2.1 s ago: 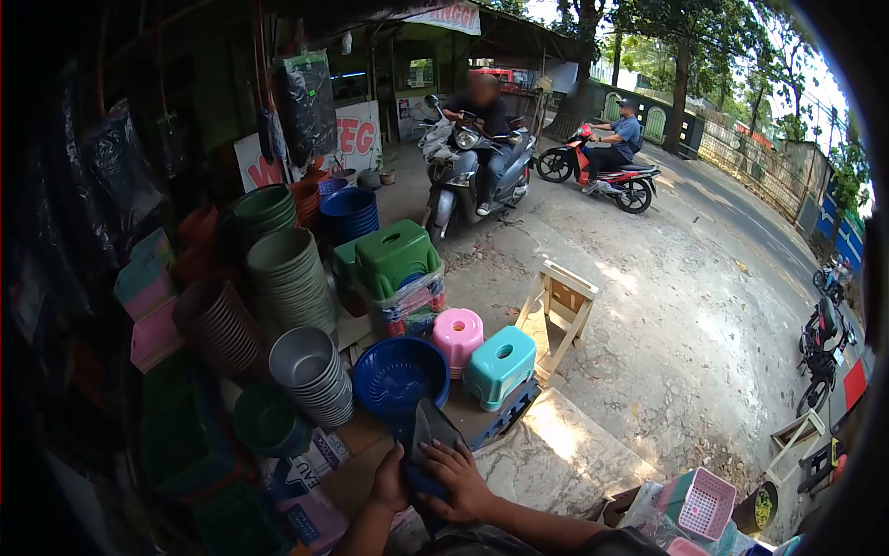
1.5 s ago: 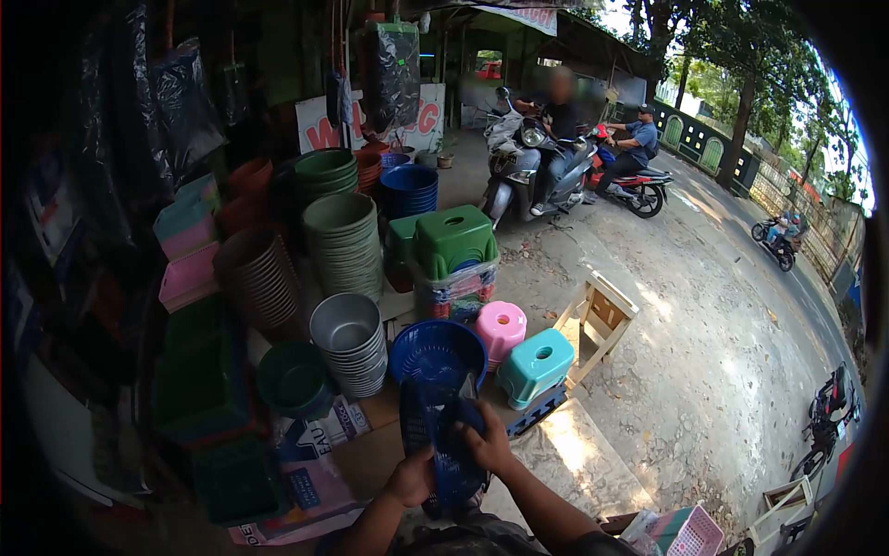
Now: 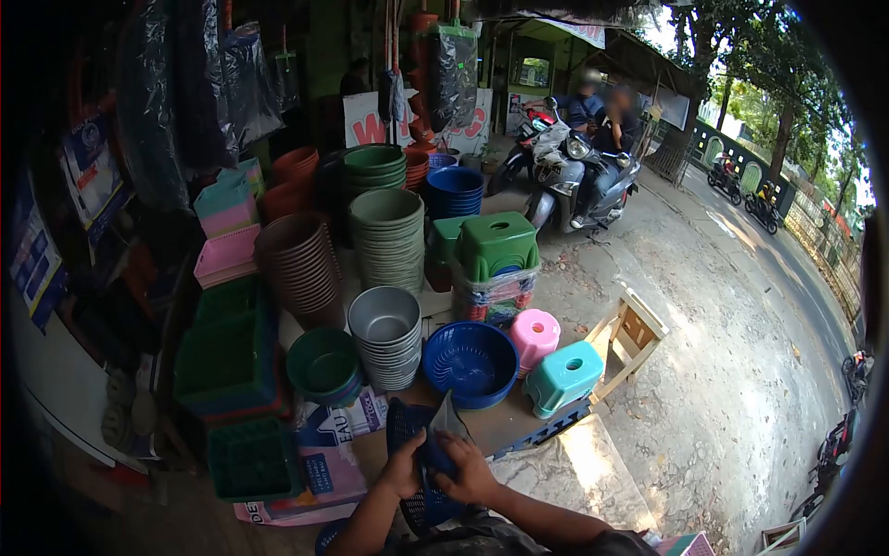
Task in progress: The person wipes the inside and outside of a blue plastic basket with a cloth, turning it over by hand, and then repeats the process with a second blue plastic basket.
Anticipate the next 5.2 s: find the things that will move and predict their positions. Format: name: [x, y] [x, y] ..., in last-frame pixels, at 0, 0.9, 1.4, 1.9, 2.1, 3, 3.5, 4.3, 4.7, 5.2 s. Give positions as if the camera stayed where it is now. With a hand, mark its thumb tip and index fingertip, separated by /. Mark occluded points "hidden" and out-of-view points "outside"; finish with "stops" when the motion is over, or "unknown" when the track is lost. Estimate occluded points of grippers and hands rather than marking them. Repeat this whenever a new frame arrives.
blue plastic basket: [414, 466] [404, 464] [429, 475] [435, 461] [433, 474] [437, 431] [426, 415] [479, 396] [461, 419] [482, 432]
blue and grey cloth: [444, 438] [431, 450] [438, 438] [453, 424] [441, 447] [452, 446] [490, 419] [455, 470] [438, 477] [417, 467]
left hand: [422, 436]/[440, 436] [410, 441]/[432, 443] [412, 446]/[433, 449] [417, 451]/[437, 454] [418, 441]/[430, 441] [373, 442]/[387, 431] [357, 432]/[384, 422] [404, 441]/[394, 407] [393, 453]/[399, 426] [398, 455]/[415, 436]
right hand: [440, 465]/[445, 434] [434, 482]/[434, 451] [432, 476]/[434, 443] [441, 461]/[449, 424] [436, 490]/[433, 459] [454, 481]/[460, 440] [483, 456]/[486, 425] [464, 500]/[460, 467] [459, 510]/[457, 483] [422, 471]/[415, 458]

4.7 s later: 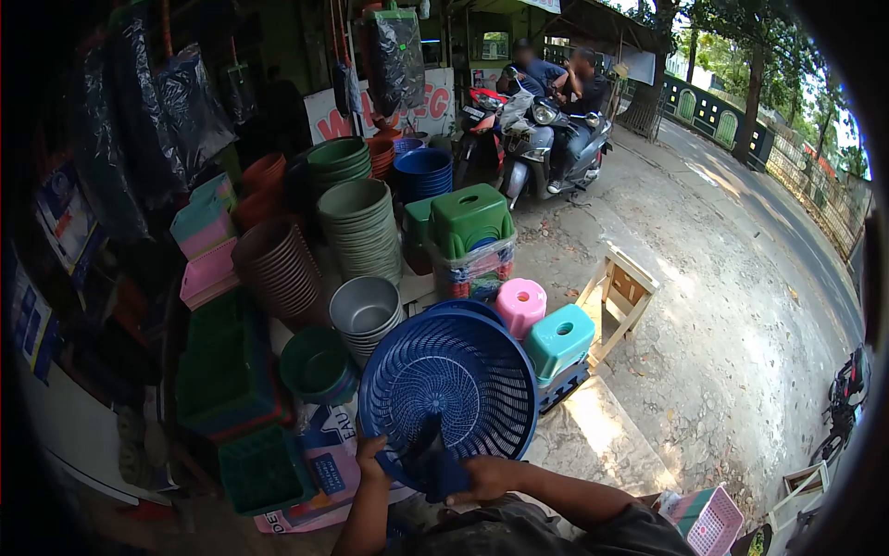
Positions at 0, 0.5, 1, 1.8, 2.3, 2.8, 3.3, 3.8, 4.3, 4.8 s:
blue plastic basket: [447, 399] [471, 410] [463, 422] [447, 418] [458, 403] [438, 390] [465, 412] [466, 418] [459, 416] [446, 418]
blue and grey cloth: [431, 461] [408, 453] [393, 428] [489, 370] [453, 454] [423, 454] [435, 417] [442, 386] [478, 400] [450, 460]
left hand: [384, 442]/[387, 415] [389, 444]/[405, 422] [371, 424]/[398, 414] [382, 434]/[381, 382] [397, 433]/[381, 383] [390, 440]/[368, 393] [404, 450]/[391, 406] [406, 464]/[396, 414] [402, 460]/[388, 413] [411, 462]/[384, 418]
right hand: [456, 492]/[452, 465] [412, 457]/[406, 444] [407, 450]/[397, 409] [484, 406]/[481, 390] [451, 465]/[450, 459] [434, 469]/[416, 454] [437, 451]/[423, 408] [434, 437]/[424, 397] [450, 443]/[448, 408] [442, 475]/[437, 454]

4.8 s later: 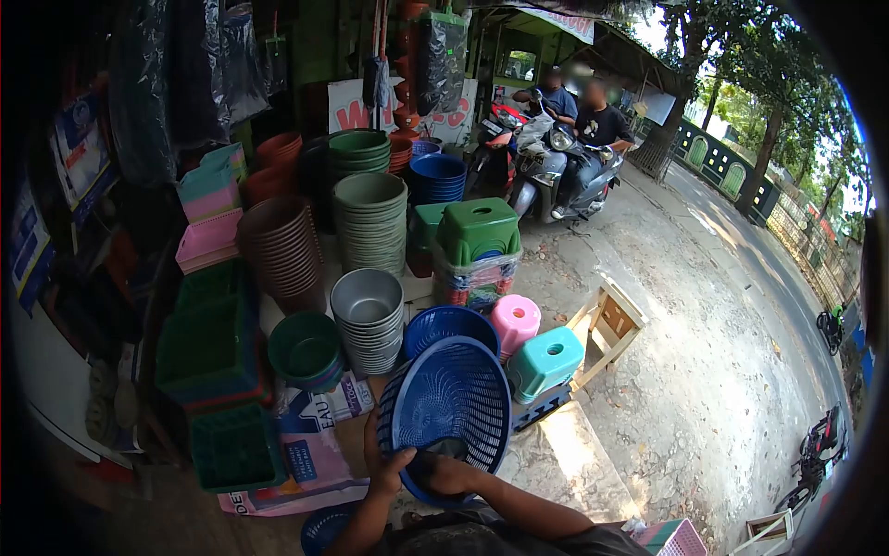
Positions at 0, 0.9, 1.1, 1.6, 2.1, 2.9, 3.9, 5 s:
blue plastic basket: [444, 417] [452, 397] [463, 397] [459, 344] [451, 343] stops
blue plastic basket: [326, 530] [326, 530] [326, 530] [326, 530] [326, 530] [326, 530] [350, 544] [397, 476]
blue and grey cloth: [438, 460] [516, 472] [515, 467] [505, 395] [500, 386] [419, 445] [371, 513] [349, 431]
left hand: [407, 456]/[382, 410] [384, 423]/[397, 406] [421, 403]/[410, 394] [424, 377]/[413, 373] [425, 368]/[415, 365] [391, 519]/[383, 528] outside [340, 490]/[354, 475]
right hand: [428, 474]/[424, 453] [505, 442]/[498, 445] [506, 441]/[501, 448] [496, 374]/[494, 384] [480, 367]/[484, 381] [397, 443]/[406, 448] [360, 518]/[364, 508] [365, 473]/[354, 438]

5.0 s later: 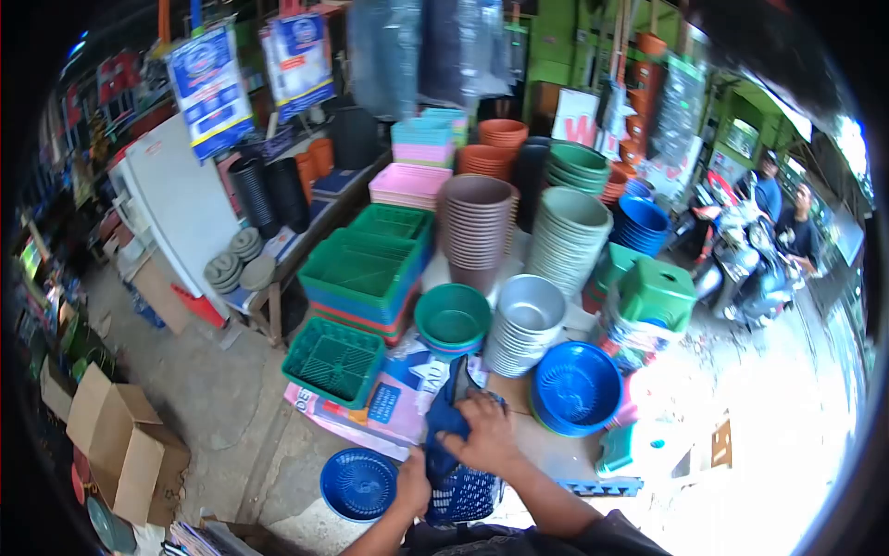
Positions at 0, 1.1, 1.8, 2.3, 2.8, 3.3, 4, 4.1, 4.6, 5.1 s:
blue plastic basket: [458, 466] [492, 474] [465, 451] [442, 477] [466, 451] [481, 478] [496, 475] [484, 467] [487, 497] [499, 483]
blue and grey cloth: [453, 406] [548, 429] [542, 465] [495, 478] [525, 464] [545, 468] [565, 448] [540, 474] [543, 481] [558, 450]
left hand: [408, 446]/[428, 442] [485, 497]/[489, 489] [465, 488]/[483, 469] [452, 472]/[480, 460] [477, 481]/[500, 469] [493, 499]/[509, 488] [505, 502]/[521, 486] [501, 485]/[519, 473] [502, 479]/[515, 467] [502, 490]/[522, 481]
right hand: [439, 446]/[452, 414] [537, 490]/[540, 454] [520, 488]/[532, 455] [492, 514]/[496, 487] [509, 509]/[514, 483] [520, 500]/[526, 474] [534, 497]/[541, 470] [522, 509]/[527, 483] [514, 526]/[521, 498] [537, 503]/[545, 475]

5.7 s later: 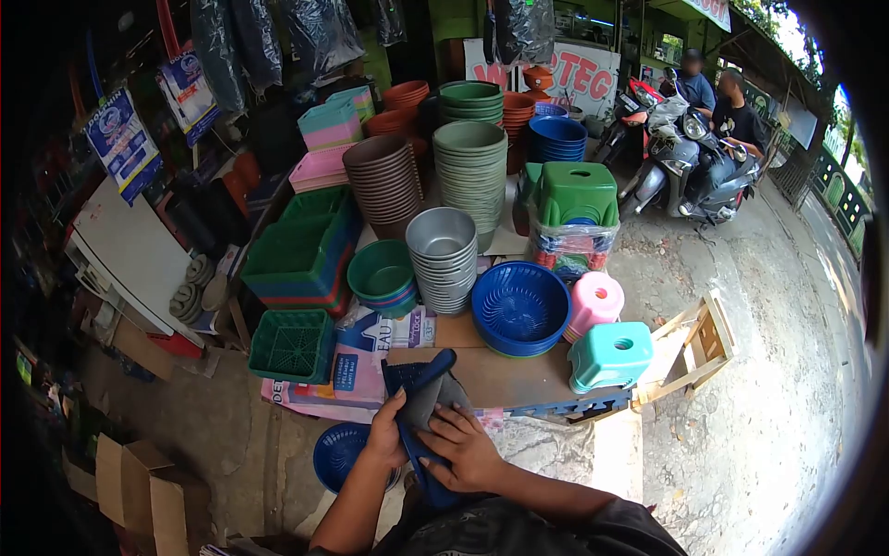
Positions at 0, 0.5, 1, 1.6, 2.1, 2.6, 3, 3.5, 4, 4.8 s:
blue plastic basket: [421, 424] [435, 419] [430, 418] [433, 387] [419, 378] [415, 375] [424, 369] [434, 360] [462, 371] [494, 383]
blue and grey cloth: [433, 400] [459, 364] [450, 386] [485, 362] [486, 364] [468, 381] [481, 380] [457, 447] [431, 415] [450, 410]
left hand: [404, 395]/[429, 387] [409, 403]/[431, 396] [420, 399]/[436, 391] [418, 401]/[411, 395] [369, 407]/[370, 387] [337, 406]/[358, 387] [356, 404]/[375, 384] [414, 418]/[399, 399] [406, 439]/[407, 435] [414, 440]/[412, 441]
right hand: [434, 445]/[432, 416] [444, 431]/[440, 403] [442, 428]/[439, 400] [466, 396]/[469, 372] [462, 394]/[477, 356] [431, 443]/[443, 395] [436, 432]/[454, 390] [472, 425]/[475, 399] [451, 474]/[447, 431] [436, 483]/[441, 427]

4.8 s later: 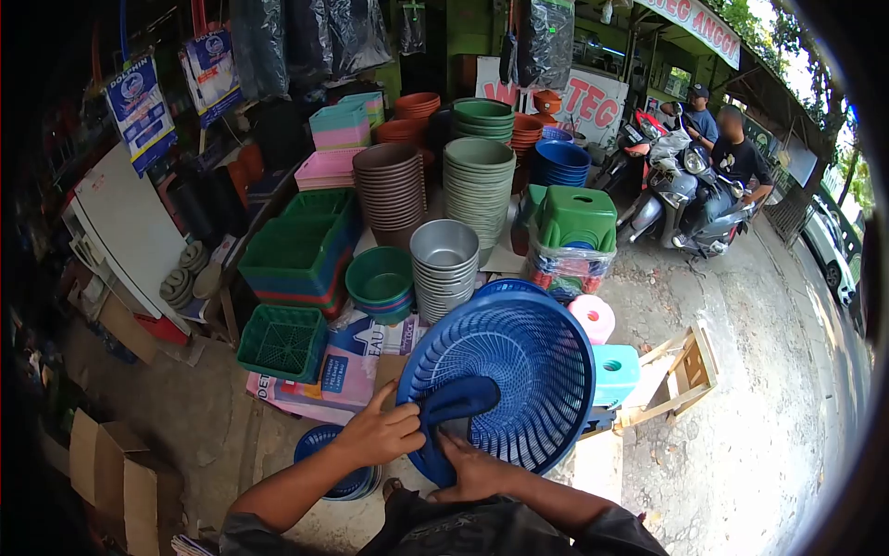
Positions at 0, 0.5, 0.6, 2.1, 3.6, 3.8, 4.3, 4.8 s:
blue plastic basket: [496, 389] [463, 378] [478, 402] [452, 396] [461, 403] [458, 407] [458, 409] [449, 395]
blue and grey cloth: [450, 414] [435, 424] [426, 430] [449, 424] [424, 388] [448, 370] [466, 386] [430, 400]
left hand: [415, 441]/[414, 441] [404, 438]/[385, 367] [412, 423]/[402, 371] [389, 391]/[393, 343] [373, 426]/[384, 392] [377, 433]/[385, 393] [378, 433]/[381, 393] [372, 426]/[374, 385]
right hand: [433, 485]/[439, 430] [435, 482]/[430, 443] [425, 475]/[419, 436] [452, 466]/[457, 437] [427, 452]/[410, 409] [427, 433]/[421, 386] [437, 425]/[447, 382] [443, 451]/[428, 412]

